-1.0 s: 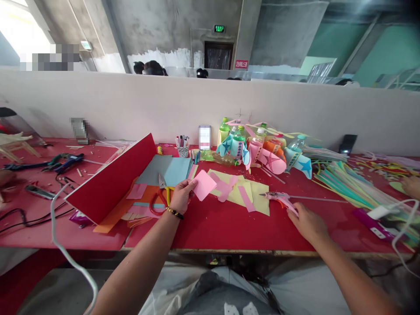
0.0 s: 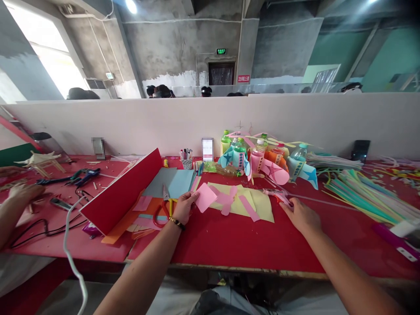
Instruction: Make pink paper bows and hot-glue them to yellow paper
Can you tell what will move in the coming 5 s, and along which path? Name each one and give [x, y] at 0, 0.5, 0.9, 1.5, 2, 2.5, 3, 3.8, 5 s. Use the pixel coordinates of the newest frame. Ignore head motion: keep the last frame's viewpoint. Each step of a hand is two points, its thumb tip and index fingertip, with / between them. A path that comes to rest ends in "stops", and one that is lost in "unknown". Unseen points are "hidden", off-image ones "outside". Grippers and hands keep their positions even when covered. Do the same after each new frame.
pink paper square: [205, 198] [206, 196] [204, 195] [205, 196] [205, 197] [203, 198] [206, 202] [217, 206] [248, 197]
left hand: [199, 193]/[195, 199] [199, 192]/[197, 199] [198, 192]/[196, 198] [199, 193]/[196, 199] [198, 193]/[195, 199] [198, 195]/[194, 201] [198, 196]/[197, 203] [208, 198]/[207, 207] [217, 197]/[218, 195]
right hand: [282, 203]/[289, 204] [282, 204]/[289, 205] [281, 204]/[290, 203] [280, 202]/[289, 202] [280, 202]/[288, 201] [279, 203]/[287, 201] [281, 205]/[287, 201] [284, 203]/[290, 197] [255, 194]/[255, 193]

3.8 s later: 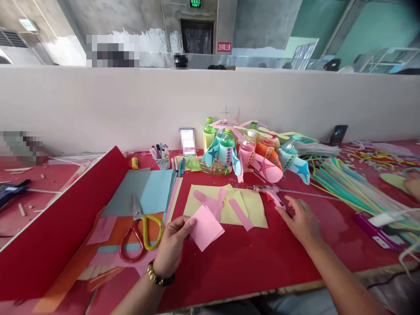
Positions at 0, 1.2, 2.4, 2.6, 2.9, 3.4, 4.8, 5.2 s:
pink paper square: [206, 227] [242, 207] [226, 226] [223, 208] [218, 204] [220, 206] stops
left hand: [193, 220]/[192, 231] [204, 209]/[205, 204] [220, 213]/[216, 220] [217, 197]/[215, 205] [209, 185]/[212, 194] [214, 191]/[216, 200] [217, 196]/[220, 196] [219, 198]/[220, 195]
right hand: [279, 206]/[284, 198] [250, 205]/[249, 201] [233, 217]/[232, 210] [229, 201]/[228, 196] [224, 194]/[222, 189] [225, 196]/[222, 192] [224, 197]/[221, 195] [223, 195]/[221, 195]

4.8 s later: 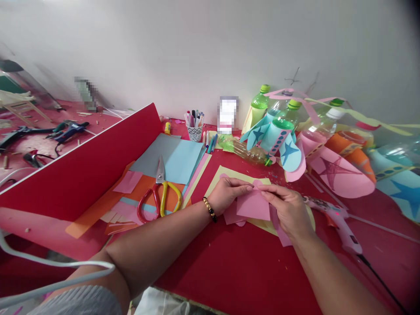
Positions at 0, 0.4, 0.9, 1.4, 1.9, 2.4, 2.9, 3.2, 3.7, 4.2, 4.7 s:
pink paper square: [253, 205] [253, 205] [253, 206] [257, 206] [280, 215] [264, 208] [261, 205] [259, 207] [259, 207] [256, 209] [254, 208]
left hand: [254, 188]/[255, 188] [256, 192]/[256, 188] [255, 189]/[254, 189] [254, 186]/[247, 193] [263, 201]/[265, 196] [258, 193]/[249, 192] [256, 188]/[252, 190] [255, 185]/[253, 195] [256, 190]/[254, 190] stops
right hand: [262, 192]/[258, 188] [263, 189]/[258, 188] [262, 189]/[259, 189] [264, 188]/[264, 192] [265, 193]/[259, 184] [265, 192]/[266, 191] [265, 191]/[265, 188] [263, 192]/[260, 191] [264, 192]/[260, 191] [262, 190]/[258, 193] [262, 190]/[261, 199]

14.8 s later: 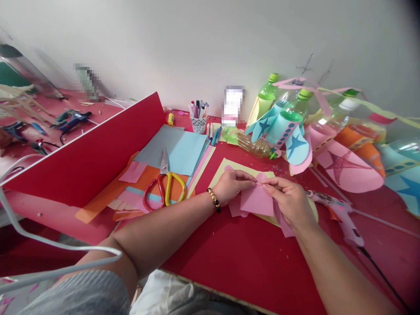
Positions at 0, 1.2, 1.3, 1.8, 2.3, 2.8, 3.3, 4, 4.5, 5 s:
right hand: [264, 185]/[262, 184] [261, 188]/[260, 187] [260, 188]/[260, 187] [261, 190]/[260, 188] [260, 190]/[259, 188] [260, 191]/[259, 189] [259, 189]/[258, 187] [260, 189]/[260, 192] stops

